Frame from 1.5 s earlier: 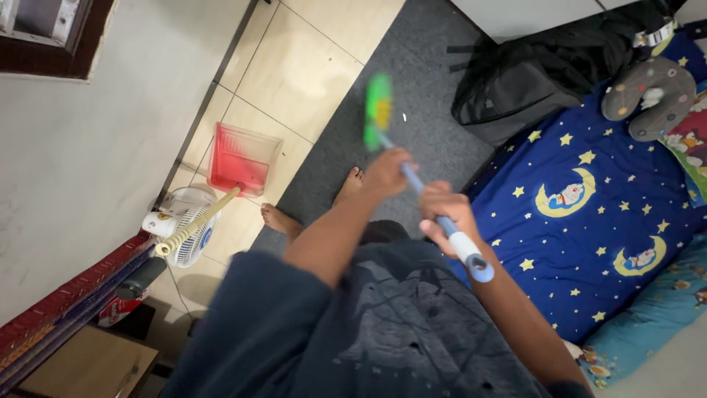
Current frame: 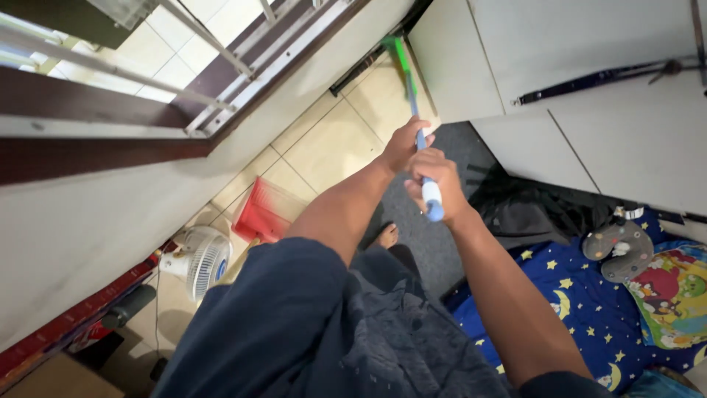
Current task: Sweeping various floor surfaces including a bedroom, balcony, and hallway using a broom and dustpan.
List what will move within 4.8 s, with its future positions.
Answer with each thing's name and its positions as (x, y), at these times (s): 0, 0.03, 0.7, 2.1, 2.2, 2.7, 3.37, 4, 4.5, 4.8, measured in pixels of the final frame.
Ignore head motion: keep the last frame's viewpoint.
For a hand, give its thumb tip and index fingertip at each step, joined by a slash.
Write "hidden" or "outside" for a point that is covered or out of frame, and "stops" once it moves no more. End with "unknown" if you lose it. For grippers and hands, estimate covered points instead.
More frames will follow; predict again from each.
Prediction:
green broom with blue handle: (416, 119) (416, 117) (429, 106) (427, 116) (440, 117) (433, 154) (395, 152) (462, 214) (613, 163) (623, 151)
white wardrobe door: (574, 44) (574, 44) (574, 44) (574, 44) (574, 44) (574, 44) (574, 44) (574, 44) (574, 44) outside
left hand: (435, 136)/(430, 127) (432, 134)/(428, 126) (444, 120)/(432, 122) (432, 120)/(428, 122) (444, 120)/(436, 114) (435, 161)/(434, 147) (392, 171)/(390, 171) (458, 218)/(469, 208) (628, 174)/(621, 157) (677, 162)/outside
right hand: (407, 187)/(425, 185) (403, 187)/(420, 182) (402, 185)/(426, 162) (441, 147)/(456, 146) (439, 169)/(454, 163) (416, 205)/(430, 202) (333, 226)/(338, 224) (492, 239)/(493, 254) (706, 121)/(697, 126) outside

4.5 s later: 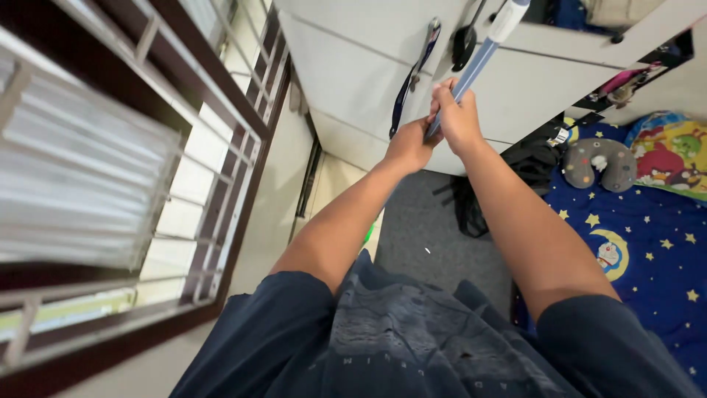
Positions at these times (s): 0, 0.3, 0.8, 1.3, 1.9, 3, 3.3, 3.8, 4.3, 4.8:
green broom with blue handle: (429, 135) (428, 126) (433, 111) (366, 184) (297, 206) (357, 193) (359, 210) (357, 203) (352, 175) (348, 216)
white wardrobe door: (365, 55) (362, 36) (347, 30) (285, 98) (263, 100) (303, 185) stops
left hand: (441, 133)/(434, 128) (448, 112)/(413, 52) (428, 135)/(381, 99) (369, 172)/(325, 151) (295, 192)/(231, 155) (384, 201)/(375, 209) (385, 205)/(375, 219) (379, 198)/(372, 205) (376, 168)/(368, 174) (370, 213)/(365, 217)
right hand: (437, 87)/(438, 92) (454, 56)/(462, 29) (419, 100)/(407, 81) (337, 152)/(314, 126) (274, 172)/(266, 177) (361, 253)/(371, 232) (371, 251)/(371, 224) (366, 205)/(377, 207) (356, 203)/(367, 196) (362, 208)/(373, 211)

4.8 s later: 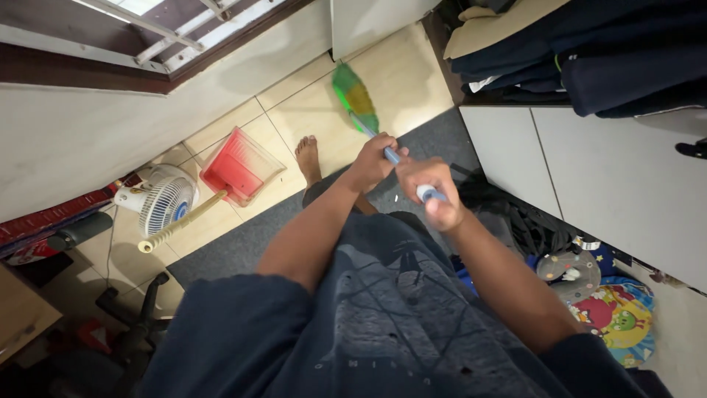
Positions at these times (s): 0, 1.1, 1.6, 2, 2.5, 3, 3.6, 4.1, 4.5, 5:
green broom with blue handle: (390, 154) (378, 181) (357, 177) (251, 229) (217, 235) (239, 237) (197, 266) (183, 267) (128, 291) (52, 328)
red dustpan with long handle: (239, 170) (239, 170) (239, 170) (239, 170) (239, 170) (239, 170) (239, 170) (230, 174) (211, 185) (211, 186)
left hand: (405, 158)/(396, 155) (396, 170)/(382, 178) (382, 166)/(375, 164) (295, 211)/(281, 212) (269, 216)/(254, 216) (295, 218)/(278, 218) (224, 220)/(200, 207) (180, 230)/(162, 222) (156, 244)/(145, 237) (145, 249)/(122, 239)
right hand: (428, 205)/(427, 200) (439, 233)/(427, 226) (331, 274)/(350, 244) (222, 338)/(250, 302) (169, 349)/(208, 313) (181, 362)/(222, 326) (226, 317)/(254, 294) (216, 326)/(241, 304) (140, 347)/(185, 320) outside/(131, 378)

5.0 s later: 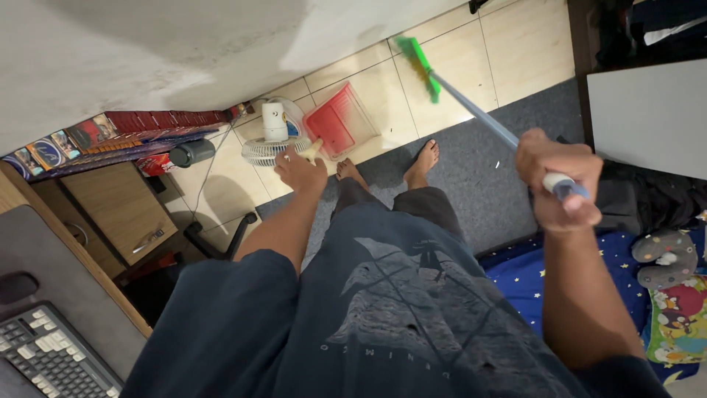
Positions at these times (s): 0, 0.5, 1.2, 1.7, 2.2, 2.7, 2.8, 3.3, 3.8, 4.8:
green broom with blue handle: (492, 124) (451, 139) (486, 149) (509, 139) (459, 156) (447, 153) (460, 148) (443, 129) (452, 159) (448, 198)
red dustpan with long handle: (337, 124) (343, 119) (343, 119) (343, 119) (343, 119) (343, 119) (341, 116) (356, 131) (347, 160) (340, 161)
left hand: (320, 158)/(298, 145) (461, 119)/(447, 129) (482, 146)/(471, 147) (502, 138)/(496, 139) (468, 157)/(460, 156) (340, 135)/(313, 113) (336, 149)/(316, 142) (349, 178)/(341, 176) (357, 187)/(352, 208) (343, 207)/(335, 196)
right hand: (586, 203)/(543, 192) (513, 232)/(504, 213) (559, 222)/(548, 215) (547, 185)/(568, 197) (622, 158)/(551, 120) (450, 157)/(445, 159) (472, 157)/(467, 150) (453, 146)/(450, 123) (464, 168)/(457, 151) (466, 215)/(456, 208)

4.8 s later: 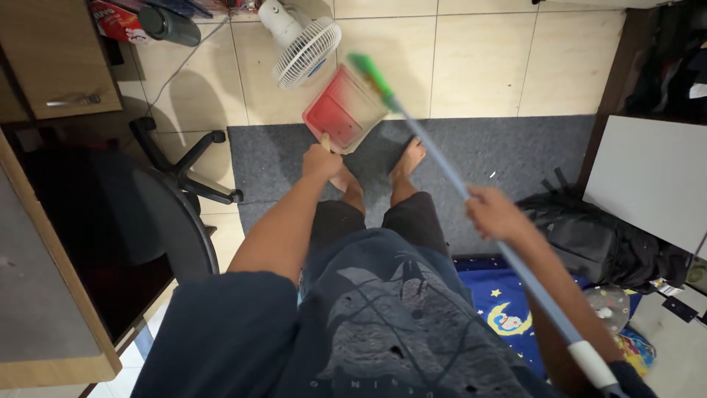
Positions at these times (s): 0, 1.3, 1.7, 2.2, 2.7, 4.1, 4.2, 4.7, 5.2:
green broom with blue handle: (455, 180) (586, 148) (559, 166) (596, 154) (642, 145) (574, 163) (593, 170) (535, 123) (574, 169)
red dustpan with long handle: (340, 113) (408, 84) (421, 78) (452, 54) (496, 45) (492, 50) (489, 48) (473, 34) (462, 33)
left hand: (334, 155)/(328, 140) (411, 114)/(397, 113) (428, 94)/(412, 92) (467, 73)/(454, 67) (517, 56)/(502, 48) (522, 44)/(497, 45) (516, 42)/(495, 43) (490, 22)/(475, 22) (475, 31)/(461, 27)
right hand: (469, 204)/(459, 195) (577, 161)/(574, 171) (568, 180)/(552, 170) (590, 161)/(586, 173) (639, 153)/(632, 158) (571, 181)/(571, 172) (589, 183)/(589, 180) (531, 141)/(533, 138) (562, 192)/(572, 182)

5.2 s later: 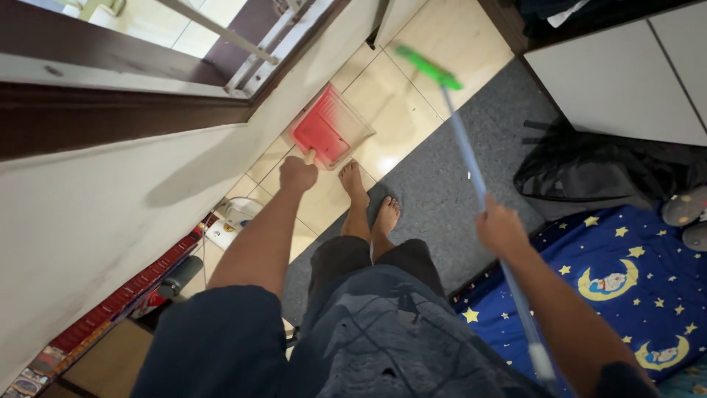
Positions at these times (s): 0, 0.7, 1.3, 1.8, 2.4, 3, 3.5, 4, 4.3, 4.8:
green broom with blue handle: (478, 186) (453, 189) (441, 203) (355, 294) (230, 333) (207, 316) (201, 345) (224, 332) (182, 343) (200, 340)
red dustpan with long handle: (328, 129) (321, 135) (298, 207) (302, 331) (268, 355) (244, 315) (242, 314) (238, 324) stops
left hand: (311, 166)/(303, 166) (315, 179)/(308, 176) (320, 251)/(315, 249) (333, 360)/(335, 354) (301, 373)/(304, 367) (271, 318)/(265, 324) (268, 314)/(268, 327) (261, 329)/(257, 337) (268, 338)/(273, 342) (277, 336)/(279, 336)
right hand: (480, 216)/(488, 195) (461, 218)/(461, 203) (454, 221)/(449, 200) (372, 299)/(366, 283) (232, 342)/(233, 323) (217, 322)/(216, 307) (203, 353)/(205, 334) (228, 335)/(222, 321) (191, 343)/(182, 331) (204, 343)/(200, 330)

